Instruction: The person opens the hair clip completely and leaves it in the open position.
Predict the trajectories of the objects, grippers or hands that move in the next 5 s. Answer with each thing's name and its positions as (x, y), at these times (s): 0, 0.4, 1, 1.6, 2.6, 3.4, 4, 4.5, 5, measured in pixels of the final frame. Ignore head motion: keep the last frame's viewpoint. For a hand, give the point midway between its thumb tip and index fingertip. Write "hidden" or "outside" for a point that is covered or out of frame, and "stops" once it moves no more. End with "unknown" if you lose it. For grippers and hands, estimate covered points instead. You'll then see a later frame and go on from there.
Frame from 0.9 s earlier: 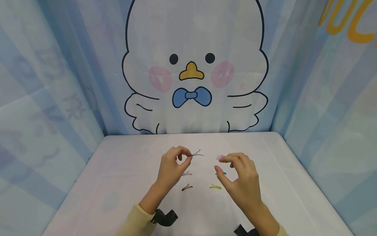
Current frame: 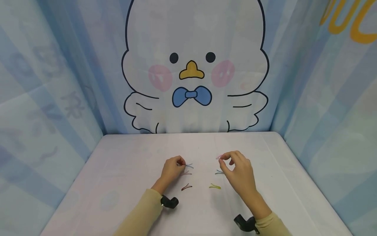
pink hair clip: (219, 157) (219, 157) (219, 157) (221, 160) (217, 166) (211, 178) (212, 176) (209, 176) (212, 170)
left hand: (185, 164) (185, 166) (184, 166) (185, 166) (183, 164) (210, 174) stops
right hand: (222, 159) (220, 161) (221, 155) (226, 161) (222, 167) (216, 178) (219, 177) (218, 178) (221, 173)

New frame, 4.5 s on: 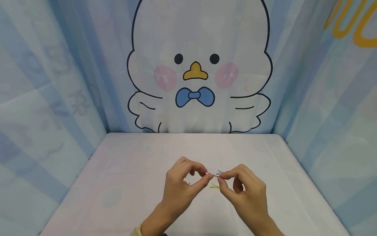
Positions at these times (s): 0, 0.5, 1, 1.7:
pink hair clip: (213, 174) (216, 169) (217, 170) (219, 159)
right hand: (221, 178) (223, 173) (222, 171) (224, 159)

